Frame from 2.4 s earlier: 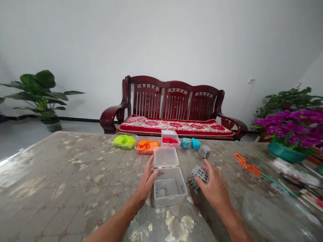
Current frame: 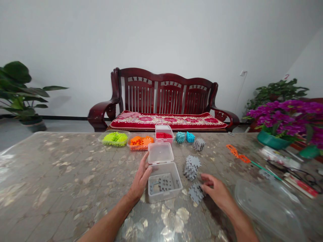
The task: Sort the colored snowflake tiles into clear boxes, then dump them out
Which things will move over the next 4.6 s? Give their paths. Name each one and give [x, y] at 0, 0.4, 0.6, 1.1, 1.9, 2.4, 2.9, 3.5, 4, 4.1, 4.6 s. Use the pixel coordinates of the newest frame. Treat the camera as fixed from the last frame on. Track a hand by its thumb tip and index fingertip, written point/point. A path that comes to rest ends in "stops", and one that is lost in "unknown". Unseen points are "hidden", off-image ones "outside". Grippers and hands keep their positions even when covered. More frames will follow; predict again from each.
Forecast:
gray snowflake tile: hidden hidden hidden hidden hidden hidden hidden hidden [196, 163] [197, 163] [203, 174]
gray snowflake tile: [196, 194] [196, 194] [196, 194] [196, 194] [195, 194] [196, 194] [171, 175] [167, 179] stops
right hand: [203, 186]/[199, 177] [203, 195]/[201, 178] [203, 195]/[202, 179] [176, 184]/[168, 162] [195, 200]/[193, 185] [198, 199]/[193, 183] [178, 181]/[167, 164] [200, 167]/[198, 157] [196, 168]/[196, 157] [199, 167]/[198, 157] [205, 173]/[203, 163]

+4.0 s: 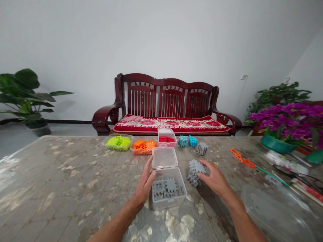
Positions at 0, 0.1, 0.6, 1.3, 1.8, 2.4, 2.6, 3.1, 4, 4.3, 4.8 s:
gray snowflake tile: [200, 167] [201, 168] [207, 179] hidden hidden hidden hidden hidden [207, 180] stops
right hand: [200, 172]/[199, 161] [202, 172]/[202, 161] [209, 178]/[207, 168] [198, 170]/[197, 164] [195, 176]/[194, 167] [200, 171]/[199, 164] [197, 175]/[197, 165] [198, 174]/[198, 164] [182, 176]/[176, 172] [201, 167]/[199, 161] [198, 176]/[197, 165]

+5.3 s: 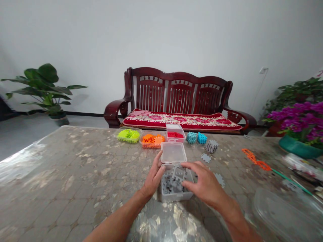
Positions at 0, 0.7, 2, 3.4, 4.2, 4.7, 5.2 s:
right hand: [186, 181]/[180, 166] [205, 177]/[204, 164] [209, 192]/[202, 180] [206, 179]/[203, 166] [208, 175]/[207, 164] [201, 176]/[199, 157] [204, 171]/[198, 161]

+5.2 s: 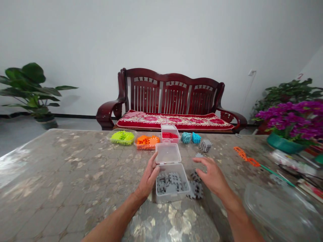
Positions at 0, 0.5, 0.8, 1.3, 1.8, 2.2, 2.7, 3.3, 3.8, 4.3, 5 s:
gray snowflake tile: [193, 190] [193, 190] [193, 190] [193, 190] [193, 190] [192, 186] [192, 183] stops
right hand: [198, 170]/[192, 160] [200, 177]/[198, 167] [200, 174]/[201, 166] [186, 177]/[178, 165] [197, 199]/[190, 180] [200, 196]/[191, 176] [210, 188]/[204, 170] [175, 181]/[163, 167] [205, 175]/[200, 166] [197, 173]/[195, 164] [190, 177]/[184, 161]

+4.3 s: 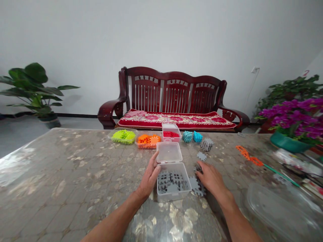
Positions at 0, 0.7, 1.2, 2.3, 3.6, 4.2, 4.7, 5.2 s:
stack of gray snowflake tiles: [207, 145] [207, 145] [207, 145] [207, 145] [207, 145] [207, 145] [207, 145] [204, 151]
gray snowflake tile: [202, 156] [202, 156] [202, 156] [202, 156] [202, 156] [203, 156] [193, 177] [193, 177]
gray snowflake tile: [214, 177] [214, 177] [214, 177] hidden [213, 176] [206, 178] stops
right hand: [198, 172]/[196, 163] [191, 176]/[186, 160] [186, 179]/[177, 173] [213, 184]/[205, 166] [221, 175]/[215, 167] [208, 163]/[204, 155] [205, 153]/[210, 147] unknown

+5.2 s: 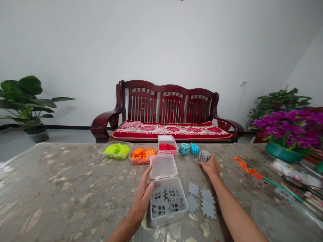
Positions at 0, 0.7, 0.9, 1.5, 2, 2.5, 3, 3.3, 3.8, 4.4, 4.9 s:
stack of gray snowflake tiles: [202, 164] [198, 174] [198, 181] [199, 186] stops
left hand: [153, 180]/[151, 167] [153, 180]/[152, 166] [154, 180]/[152, 165] [153, 183]/[152, 170] [153, 185]/[151, 170] [155, 184]/[153, 170] [153, 184]/[150, 169] [154, 185]/[154, 170] stops

